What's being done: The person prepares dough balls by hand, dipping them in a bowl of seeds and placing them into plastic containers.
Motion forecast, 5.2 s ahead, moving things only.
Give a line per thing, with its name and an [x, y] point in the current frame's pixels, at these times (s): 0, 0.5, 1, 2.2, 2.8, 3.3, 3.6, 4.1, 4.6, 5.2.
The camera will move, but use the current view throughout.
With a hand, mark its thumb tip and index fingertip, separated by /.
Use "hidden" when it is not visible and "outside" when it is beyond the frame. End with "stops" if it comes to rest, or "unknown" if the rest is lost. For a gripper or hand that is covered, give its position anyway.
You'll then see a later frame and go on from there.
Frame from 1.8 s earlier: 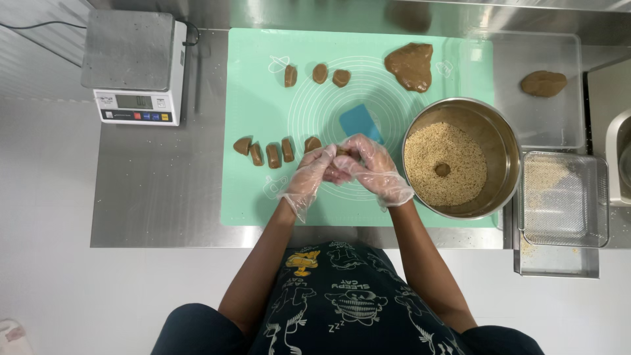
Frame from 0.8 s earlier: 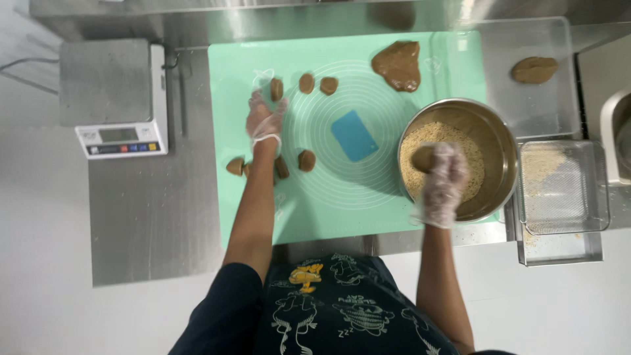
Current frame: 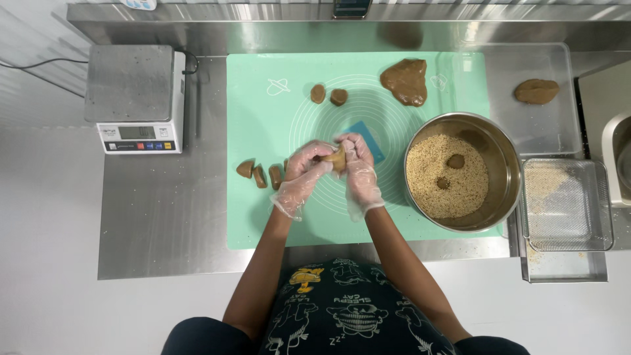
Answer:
brown dough piece: [336, 159] [339, 159] [334, 151] [333, 166] [331, 171] [330, 163] [328, 173] [406, 178] [409, 177] [412, 175]
brown dough piece: [317, 94] [317, 94] [317, 94] [317, 94] [317, 94] [317, 94] [317, 94] [317, 94] [313, 113] [326, 155]
left hand: [329, 164]/[332, 154] [332, 163]/[333, 151] [326, 154]/[328, 143] [325, 157]/[331, 146] [331, 160]/[333, 151] [324, 158]/[327, 148] [328, 162]/[332, 153] [334, 115]/[334, 112] [314, 119]/[308, 109] [319, 155]/[313, 143]
right hand: [345, 142]/[337, 142] [345, 146]/[343, 147] [340, 152]/[340, 147] [345, 152]/[344, 158] [336, 167]/[334, 157] [330, 166]/[331, 155] [329, 157]/[331, 158] [420, 174]/[412, 170] [380, 165]/[382, 155] [336, 153]/[340, 135]

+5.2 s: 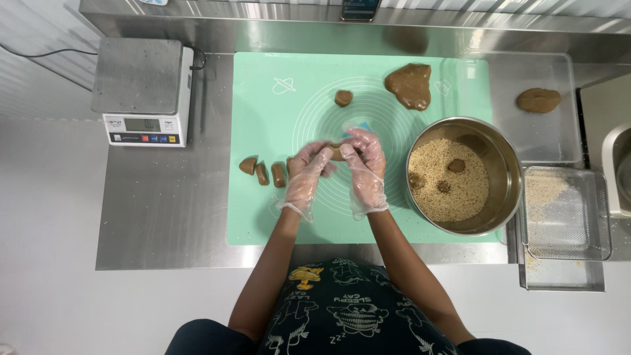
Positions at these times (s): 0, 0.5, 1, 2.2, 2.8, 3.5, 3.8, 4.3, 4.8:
brown dough piece: [336, 152] [338, 157] [339, 163] [339, 177] [442, 197] [440, 203] stops
brown dough piece: [343, 98] [343, 98] [343, 98] [343, 98] [343, 98] [364, 153] [357, 158] [366, 164] [356, 168]
left hand: [327, 153]/[321, 141] [342, 166]/[346, 142] [329, 158]/[332, 141] [333, 168]/[336, 158] [340, 105]/[326, 89] [362, 158]/[361, 144] [350, 151]/[344, 143] [363, 181]/[371, 150] [353, 161]/[353, 146]
right hand: [344, 152]/[350, 135] [348, 151]/[362, 131] [346, 151]/[340, 148] [341, 159]/[344, 167] [439, 195]/[435, 194] [370, 146]/[370, 137] [365, 157]/[363, 156] [366, 173]/[368, 156] [365, 161]/[360, 167]

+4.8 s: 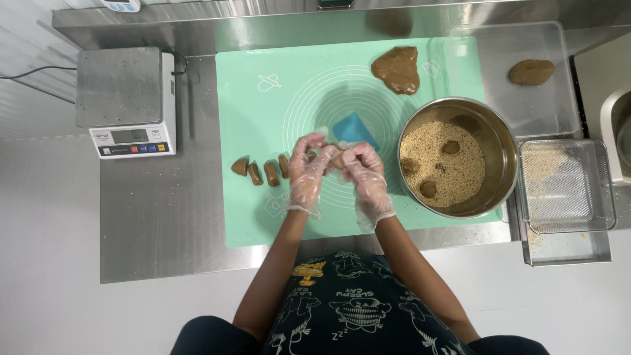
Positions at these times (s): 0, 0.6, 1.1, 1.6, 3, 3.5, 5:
brown dough piece: [336, 160] [334, 160] [334, 165] hidden [414, 137] stops
brown dough piece: hidden hidden hidden hidden [323, 162] [341, 158] [343, 168]
left hand: [334, 153]/[334, 137] [330, 157]/[331, 151] [326, 158]/[332, 152] [322, 161]/[324, 151] [324, 165]/[318, 151] [346, 171]/[343, 150] [344, 164]/[347, 152]
right hand: [345, 152]/[341, 158] [324, 171]/[331, 148] [344, 148]/[340, 154] [324, 175]/[322, 158] [446, 158]/[458, 130] [359, 158]/[354, 159] [349, 152]/[346, 158]

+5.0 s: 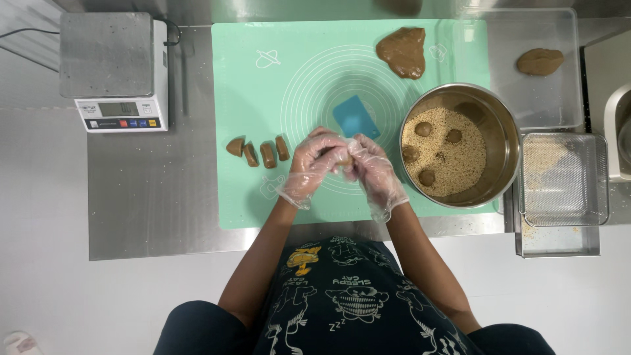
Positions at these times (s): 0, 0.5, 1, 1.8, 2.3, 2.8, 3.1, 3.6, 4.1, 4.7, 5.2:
brown dough piece: [343, 158] [338, 162] [340, 155] [479, 166] [462, 173] stops
brown dough piece: [282, 148] [282, 148] [282, 148] [282, 148] [316, 145] [343, 150] [333, 149] [336, 135] [343, 147] [346, 149] [350, 149]
left hand: [344, 153]/[347, 141] [334, 149]/[341, 140] [332, 141]/[339, 134] [269, 147]/[264, 146] [316, 156]/[311, 150] [341, 164]/[332, 141] [329, 143]/[335, 138] [335, 138]/[330, 134] [335, 137]/[339, 133] [345, 148]/[349, 133] [350, 158]/[354, 144]
right hand: [349, 141]/[345, 148] [343, 150]/[341, 151] [346, 148]/[346, 148] [494, 151]/[500, 161] [357, 158]/[361, 146] [351, 148]/[345, 143] [343, 148]/[342, 146] [342, 143]/[346, 139] [356, 138]/[348, 146] [350, 126]/[348, 122] [352, 127]/[357, 138]

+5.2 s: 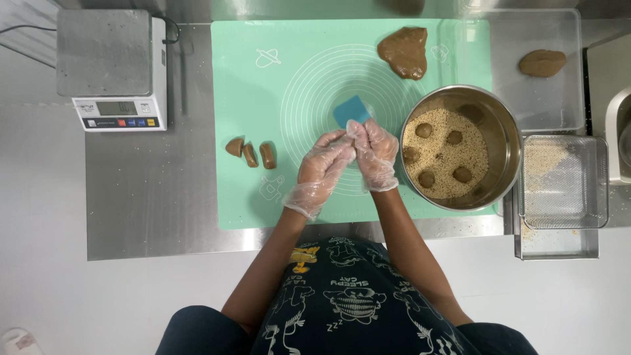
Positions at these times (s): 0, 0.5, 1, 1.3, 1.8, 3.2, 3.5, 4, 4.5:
brown dough piece: [349, 148] [352, 148] [355, 148] hidden hidden [472, 149] stops
brown dough piece: [267, 155] [267, 155] [267, 155] [267, 155] [267, 155] [266, 148] [339, 146] [338, 144] [346, 156]
left hand: [350, 156]/[354, 142] [343, 149]/[347, 143] [343, 155]/[347, 149] [347, 165]/[355, 167] [314, 166]/[322, 165] [277, 151]/[266, 148] [330, 153]/[333, 140] [333, 163]/[327, 135] [333, 152]/[336, 144]
right hand: [352, 125]/[357, 136] [337, 154]/[356, 138] [352, 145]/[355, 148] [348, 156]/[361, 158] [469, 153]/[451, 161] [496, 138]/[493, 145] [358, 154]/[368, 133] [349, 147]/[343, 138] [350, 146]/[348, 143]

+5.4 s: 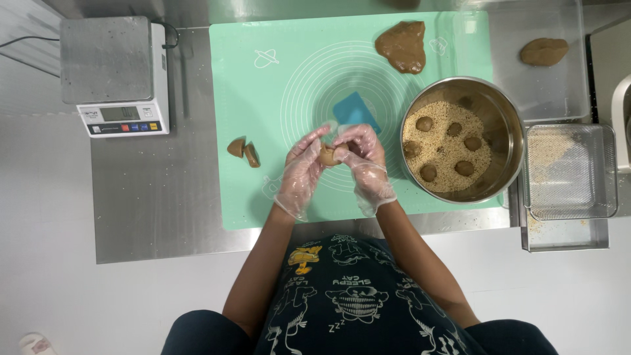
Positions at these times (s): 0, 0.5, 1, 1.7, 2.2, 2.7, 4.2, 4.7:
brown dough piece: [329, 155] [339, 153] [339, 155] [340, 149] [354, 165] hidden [431, 120] [431, 120]
narrow brown dough piece: [251, 155] [251, 155] [251, 155] [251, 155] [251, 155] [251, 155] [318, 139] [341, 149]
triangular brown dough piece: [236, 148] [236, 148] [236, 148] [236, 148] [236, 148] [236, 148] [306, 141] [277, 145]
left hand: [317, 143]/[326, 136] [327, 156]/[334, 143] [331, 150]/[329, 133] [333, 148]/[338, 144] [337, 156]/[343, 153] [303, 153]/[306, 147] [300, 140]/[297, 129] [264, 140]/[269, 132]
right hand: [335, 155]/[343, 142] [337, 151]/[348, 136] [327, 162]/[329, 150] [346, 133]/[323, 128] [328, 168]/[341, 137] [396, 154]/[396, 155] [317, 164]/[329, 123] [347, 156]/[338, 153]

